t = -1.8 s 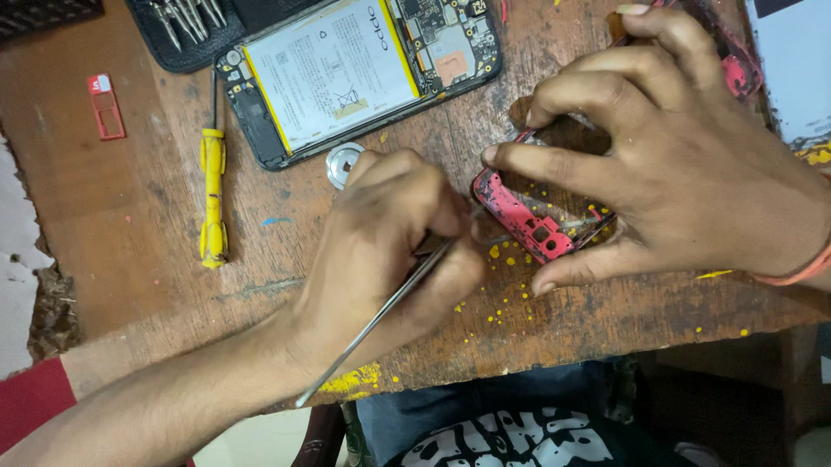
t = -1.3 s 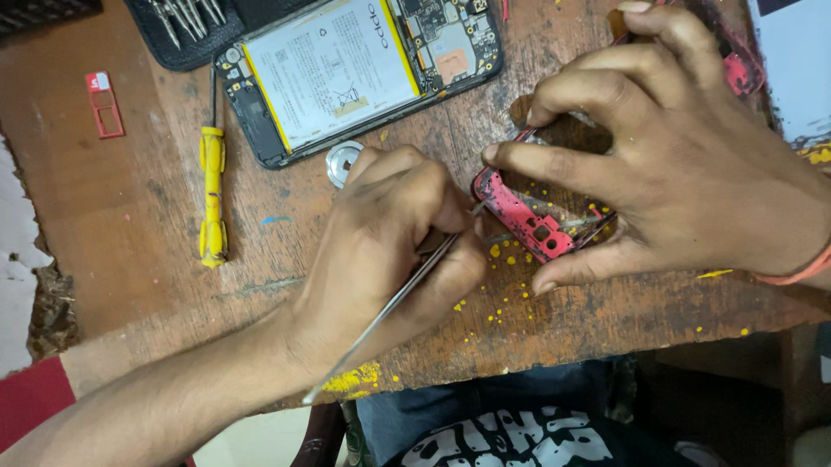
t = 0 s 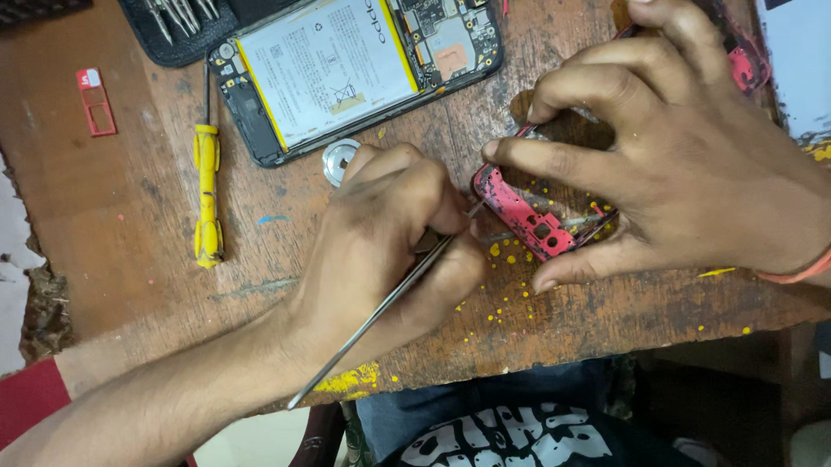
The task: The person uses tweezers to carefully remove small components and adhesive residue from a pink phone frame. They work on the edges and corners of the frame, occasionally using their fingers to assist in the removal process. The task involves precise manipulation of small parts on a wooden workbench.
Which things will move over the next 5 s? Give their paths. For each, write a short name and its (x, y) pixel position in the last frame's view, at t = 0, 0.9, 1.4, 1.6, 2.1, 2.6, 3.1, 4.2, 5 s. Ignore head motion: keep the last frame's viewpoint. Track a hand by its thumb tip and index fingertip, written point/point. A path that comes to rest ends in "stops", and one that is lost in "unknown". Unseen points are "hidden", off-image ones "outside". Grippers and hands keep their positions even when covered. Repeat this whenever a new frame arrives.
metal tweezers: (387, 302) (399, 306) (388, 303) (396, 310) (395, 309) (397, 314) (391, 298) (391, 291) (405, 287)
pink phone frame: (621, 131) (624, 132) (622, 130) (622, 131) (620, 133) (612, 134) (608, 147) (578, 236) (573, 234)
left hand: (469, 246)/(447, 238) (463, 241)/(443, 228) (467, 242)/(444, 235) (462, 246)/(443, 239) (464, 250)/(446, 243) (465, 248)/(445, 236) (453, 230)/(437, 225) (470, 255)/(453, 241) (475, 239)/(466, 219)
right hand: (561, 289)/(518, 159) (558, 288)/(515, 159) (560, 288)/(518, 159) (559, 286)/(520, 158) (556, 289)/(516, 162) (545, 299)/(510, 170) (559, 311)/(515, 182) (522, 167)/(505, 138) (537, 145)/(514, 156)

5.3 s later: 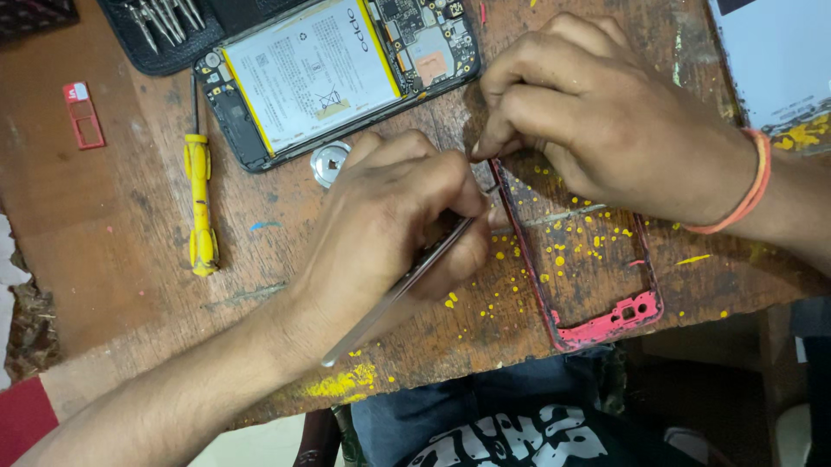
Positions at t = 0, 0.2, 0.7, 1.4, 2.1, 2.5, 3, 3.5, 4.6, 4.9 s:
metal tweezers: (412, 276) (417, 274) (416, 273) (419, 267) (413, 280) (419, 278) (419, 281) (425, 281) (460, 330) (461, 338)
left hand: (474, 243)/(463, 226) (480, 225)/(473, 207) (479, 221)/(468, 204) (479, 230)/(475, 212) (475, 246)/(465, 235) (480, 253)/(472, 235) (482, 252)/(475, 234) (488, 237)/(478, 219) (498, 259)/(486, 246) (489, 267)/(480, 250)
right hand: (519, 135)/(507, 143) (523, 133)/(513, 144) (527, 143)/(513, 145) (525, 134)/(514, 145) (542, 142)/(506, 145) (536, 138)/(508, 143) (535, 141)/(509, 146) (528, 135)/(511, 144) (519, 127)/(519, 124) (530, 126)/(516, 134)

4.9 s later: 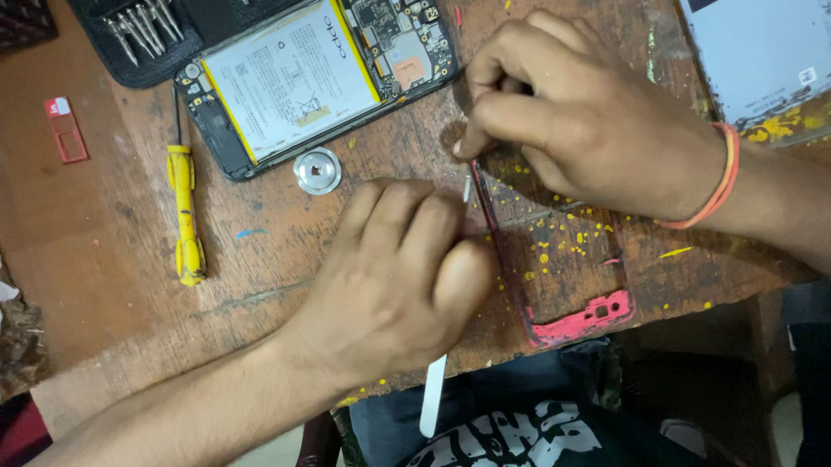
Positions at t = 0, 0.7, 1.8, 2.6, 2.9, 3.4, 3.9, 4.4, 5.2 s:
metal tweezers: (439, 344) (408, 272) (412, 261) (388, 260) (376, 269) (391, 273) (381, 277) (376, 279) (384, 276)
pink phone frame: (543, 211) (518, 229) (515, 233) (532, 228) (534, 230) (529, 227) (528, 223) stops
left hand: (466, 271)/(456, 255) (475, 261)/(415, 197) (455, 262)/(417, 202) (452, 226)/(426, 215) (460, 225)/(425, 215) (440, 243)/(419, 219) (446, 231)/(426, 224) (441, 233)/(417, 218) (437, 246)/(414, 229)
right hand: (505, 126)/(490, 135) (522, 181)/(473, 165) (504, 134)/(489, 112) (496, 182)/(470, 129) (501, 150)/(473, 143) (506, 156)/(479, 152) (505, 148)/(475, 151) (510, 149)/(485, 148) (501, 148)/(486, 147)

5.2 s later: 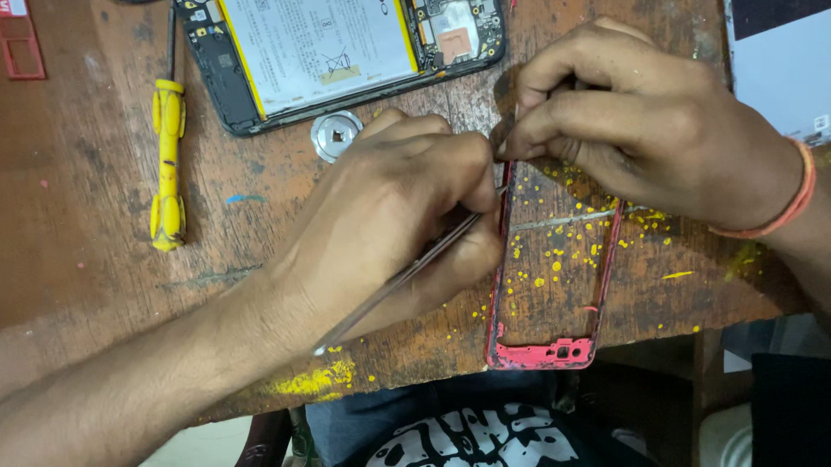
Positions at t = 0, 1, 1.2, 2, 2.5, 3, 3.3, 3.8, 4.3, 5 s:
metal tweezers: (413, 269) (404, 282) (414, 274) (411, 274) (413, 268) (402, 289) (413, 278) (413, 268) (419, 280) (411, 260)
left hand: (473, 243)/(456, 221) (489, 264)/(466, 248) (484, 242)/(467, 219) (480, 241)/(460, 223) (480, 234)/(466, 220) (464, 275)/(445, 262) (481, 236)/(467, 225) (473, 244)/(459, 231) (477, 246)/(467, 225) (472, 228)/(472, 214)
right hand: (540, 149)/(529, 146) (551, 135)/(527, 140) (538, 148)/(528, 145) (540, 148)/(533, 144) (544, 147)/(526, 148) (550, 139)/(526, 147) (545, 143)/(529, 146) (550, 139)/(531, 146) (556, 133)/(532, 144) (552, 131)/(537, 142)

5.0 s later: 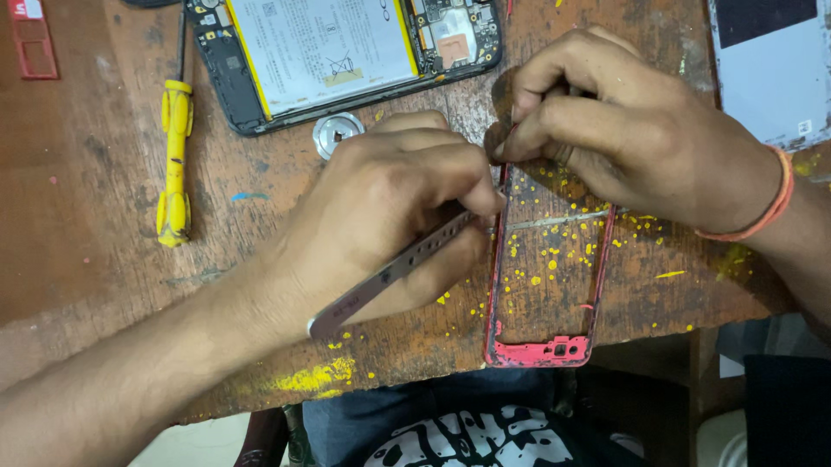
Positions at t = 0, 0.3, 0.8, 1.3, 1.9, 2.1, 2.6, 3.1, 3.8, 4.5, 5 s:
metal tweezers: (410, 258) (395, 261) (393, 274) (396, 297) (414, 289) (413, 287) (416, 287) (411, 283) (405, 301) (414, 303) (422, 288)
pink phone frame: (554, 226) (555, 224) (555, 225) (555, 222) (561, 197) stops
left hand: (471, 228)/(471, 215) (466, 265)/(457, 254) (459, 266)/(448, 273) (464, 267)/(457, 276) (459, 268)/(458, 255) (464, 267)/(460, 255) (474, 253)/(473, 251) (471, 256)/(464, 257) (472, 296)/(461, 293) (464, 275)/(464, 269) (469, 298)/(454, 290)
right hand: (548, 136)/(534, 146) (549, 132)/(538, 144) (551, 130)/(537, 139) (548, 128)/(534, 135) (558, 108)/(536, 121) (555, 111)/(530, 121) (541, 133)/(519, 153) (529, 150)/(524, 150) (533, 142)/(528, 142) (537, 147)/(520, 147) (531, 141)/(526, 144)

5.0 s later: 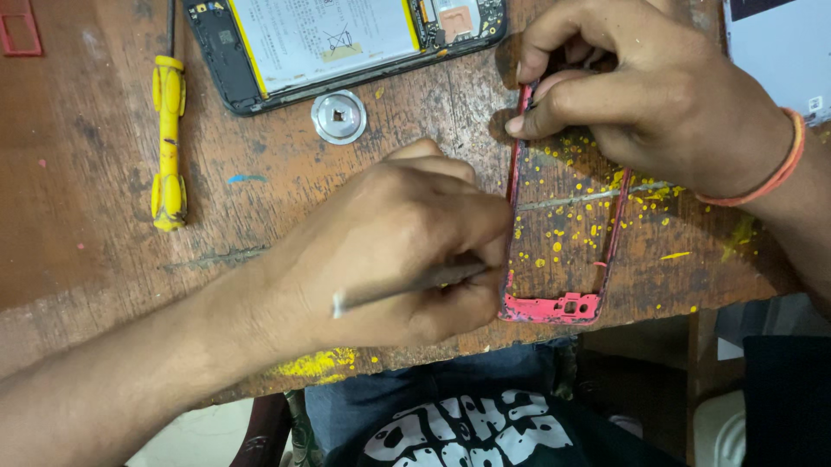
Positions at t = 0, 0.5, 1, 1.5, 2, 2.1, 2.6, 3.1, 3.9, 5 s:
metal tweezers: (422, 282) (416, 261) (388, 218) (431, 286) (419, 288) (419, 287) (409, 291) (404, 290) (406, 288) (402, 299)
pink phone frame: (571, 180) (570, 187) (583, 221) (574, 169) (571, 175) (572, 175) (572, 178) (565, 180) stops
left hand: (472, 290)/(456, 283) (498, 237)/(480, 227) (495, 227)/(465, 203) (501, 291)/(476, 265) (489, 295)/(467, 269) (496, 289)/(468, 267) (491, 287)/(462, 272) (481, 284)/(461, 269) (483, 288)/(458, 276) (479, 293)/(462, 286)
right hand: (536, 123)/(530, 126) (553, 116)/(532, 126) (581, 295)/(616, 219) (505, 275)/(542, 261) (498, 280)/(531, 264) (498, 280)/(531, 264) (488, 290)/(530, 258) (514, 292)/(527, 257) stops

